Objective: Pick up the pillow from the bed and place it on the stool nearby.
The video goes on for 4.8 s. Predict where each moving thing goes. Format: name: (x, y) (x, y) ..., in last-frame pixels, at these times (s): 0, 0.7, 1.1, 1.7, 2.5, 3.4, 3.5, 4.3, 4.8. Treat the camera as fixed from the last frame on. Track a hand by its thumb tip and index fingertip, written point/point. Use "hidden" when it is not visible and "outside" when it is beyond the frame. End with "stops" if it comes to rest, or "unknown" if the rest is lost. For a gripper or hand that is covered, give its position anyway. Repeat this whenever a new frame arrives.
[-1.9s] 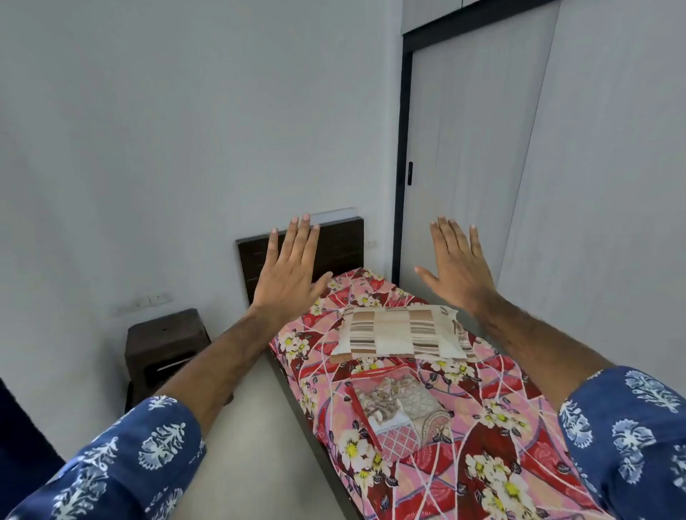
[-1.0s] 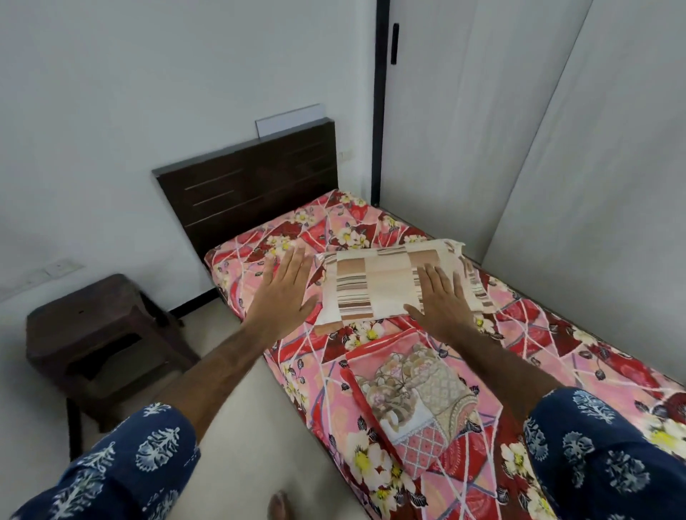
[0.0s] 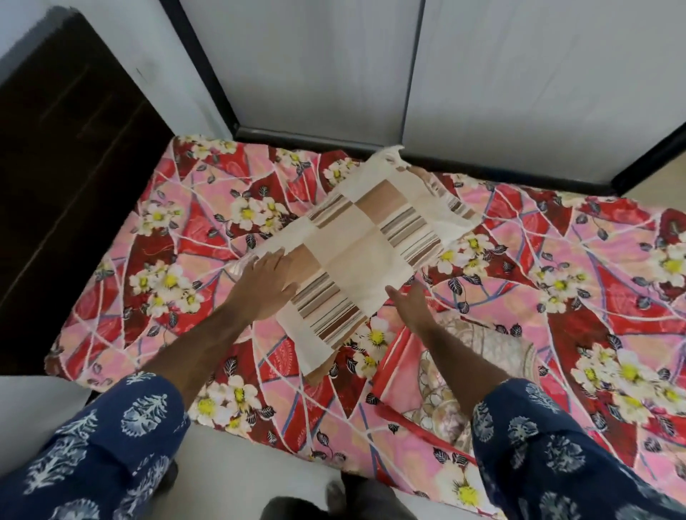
beige and brown patchwork pillow: (354, 257) (346, 246) (322, 253) (86, 345) outside outside outside outside outside
left hand: (294, 282)/(290, 252) (311, 289)/(310, 263) (272, 254)/(266, 249) outside outside outside outside outside outside
right hand: (382, 291)/(403, 292) (363, 246)/(370, 261) (332, 231)/(335, 239) (116, 305)/(108, 305) outside outside outside outside outside

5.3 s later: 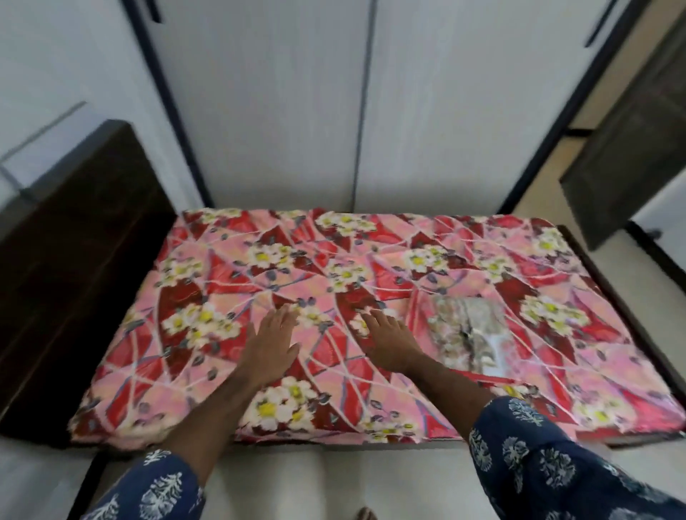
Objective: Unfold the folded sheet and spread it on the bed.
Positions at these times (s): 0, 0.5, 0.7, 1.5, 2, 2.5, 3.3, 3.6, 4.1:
pink patterned sheet with red border: (468, 336) (468, 336) (468, 336) (472, 333) (478, 323) (503, 319) (594, 334) outside outside
left hand: (300, 339)/(294, 306) (422, 315)/(421, 291) (443, 312)/(441, 291) (467, 339)/(462, 323) (485, 338)/(464, 324) (469, 311)/(430, 268) (631, 291)/(613, 288) outside outside
right hand: (362, 346)/(364, 314) (487, 339)/(493, 319) (508, 337)/(517, 321) (507, 336)/(511, 335) (502, 319)/(501, 318) (530, 302)/(510, 288) (639, 300)/(648, 276) outside outside

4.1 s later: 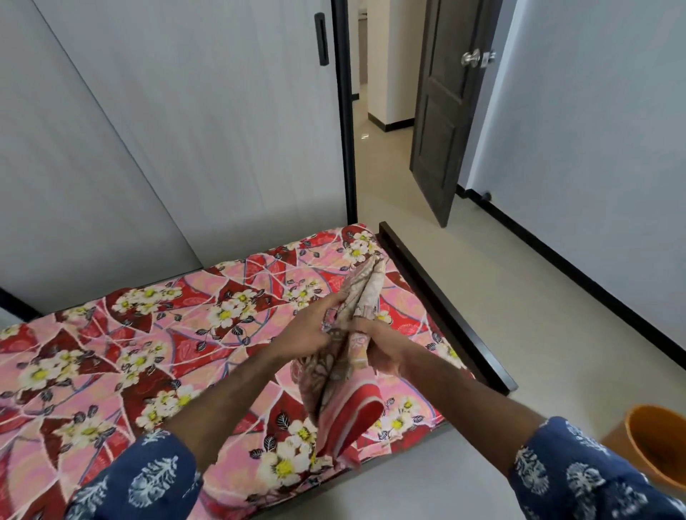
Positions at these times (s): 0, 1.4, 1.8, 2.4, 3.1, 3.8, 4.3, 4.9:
pink patterned sheet with red border: (345, 359) (265, 356) (266, 354) (264, 356) (266, 356) (253, 316) (261, 328) (261, 328)
left hand: (336, 339)/(345, 295) (186, 399)/(178, 387) (192, 394)/(177, 396) (185, 369)/(185, 372) (179, 403)/(175, 416) (174, 294)/(176, 293) (206, 391)/(190, 373) (198, 398)/(178, 402)
right hand: (340, 328)/(332, 325) (255, 389)/(254, 360) (253, 402)/(259, 366) (247, 400)/(257, 370) (313, 369)/(299, 359) (295, 235)/(286, 229) (312, 331)/(311, 317) (280, 404)/(286, 376)

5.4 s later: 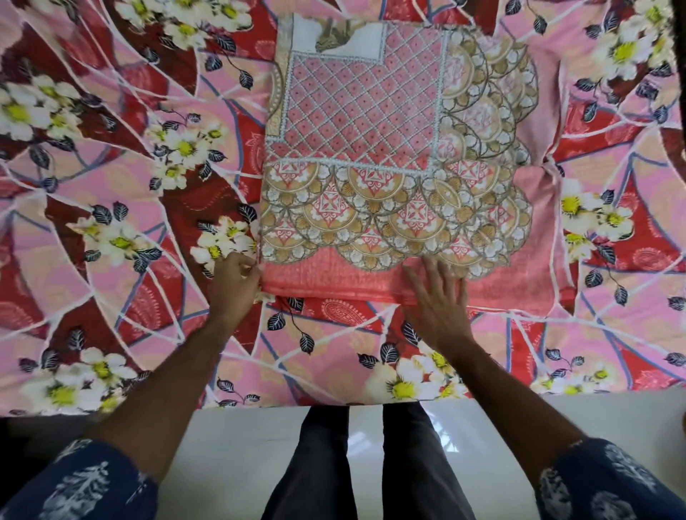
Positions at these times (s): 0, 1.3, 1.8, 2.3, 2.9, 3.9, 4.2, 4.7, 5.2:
pink patterned sheet with red border: (409, 175) (406, 323) (412, 478) (536, 313) (555, 226) hidden outside outside outside
left hand: (261, 264)/(255, 269) outside/(232, 518) outside unknown
right hand: (402, 306)/(411, 266) outside outside unknown

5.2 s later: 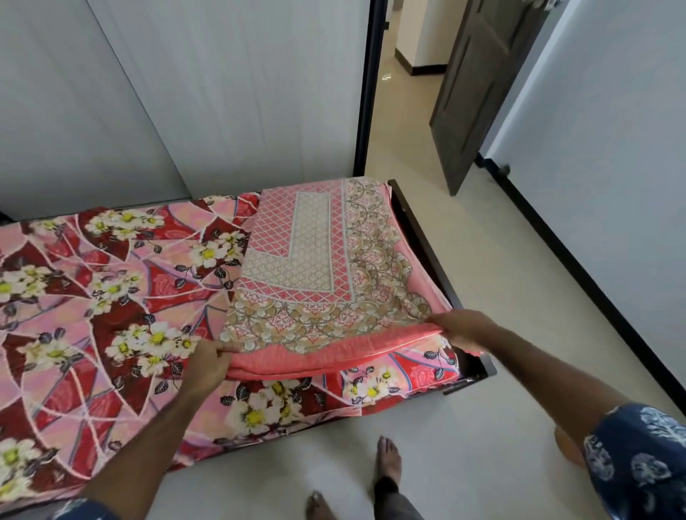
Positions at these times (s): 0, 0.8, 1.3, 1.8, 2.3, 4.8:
pink patterned sheet with red border: (327, 277) (364, 232) (374, 7) (341, 82) outside (432, 241)
left hand: (226, 358)/(239, 353) (234, 258)/(236, 239) outside outside outside unknown
right hand: (448, 329)/(425, 324) (489, 186)/(470, 189) outside outside outside (594, 222)/(580, 221)

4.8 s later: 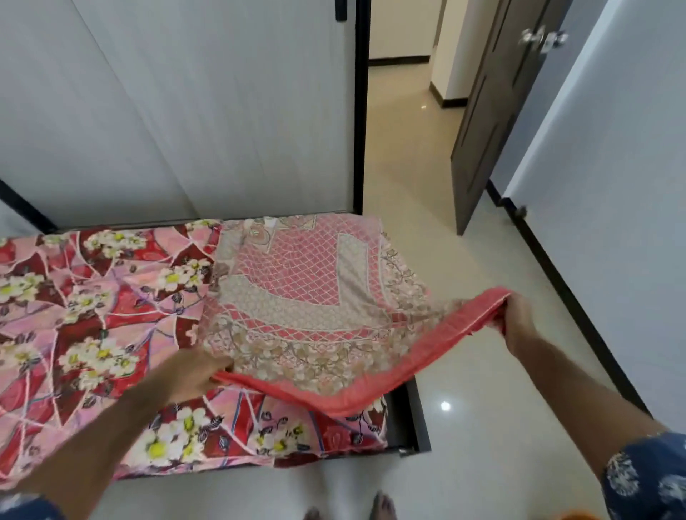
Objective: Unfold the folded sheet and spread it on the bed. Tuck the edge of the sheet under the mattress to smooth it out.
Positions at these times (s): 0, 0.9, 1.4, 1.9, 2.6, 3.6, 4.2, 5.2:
pink patterned sheet with red border: (322, 302) (323, 353) (307, 342) (293, 332) (256, 349) (234, 331) (220, 333) (288, 331)
right hand: (501, 304)/(484, 301) (483, 493)/(478, 492) (402, 469)/(396, 471) (263, 430)/(263, 431) (214, 452)/(230, 460) (170, 377)/(197, 373) (170, 370)/(164, 373) (383, 428)/(382, 422)

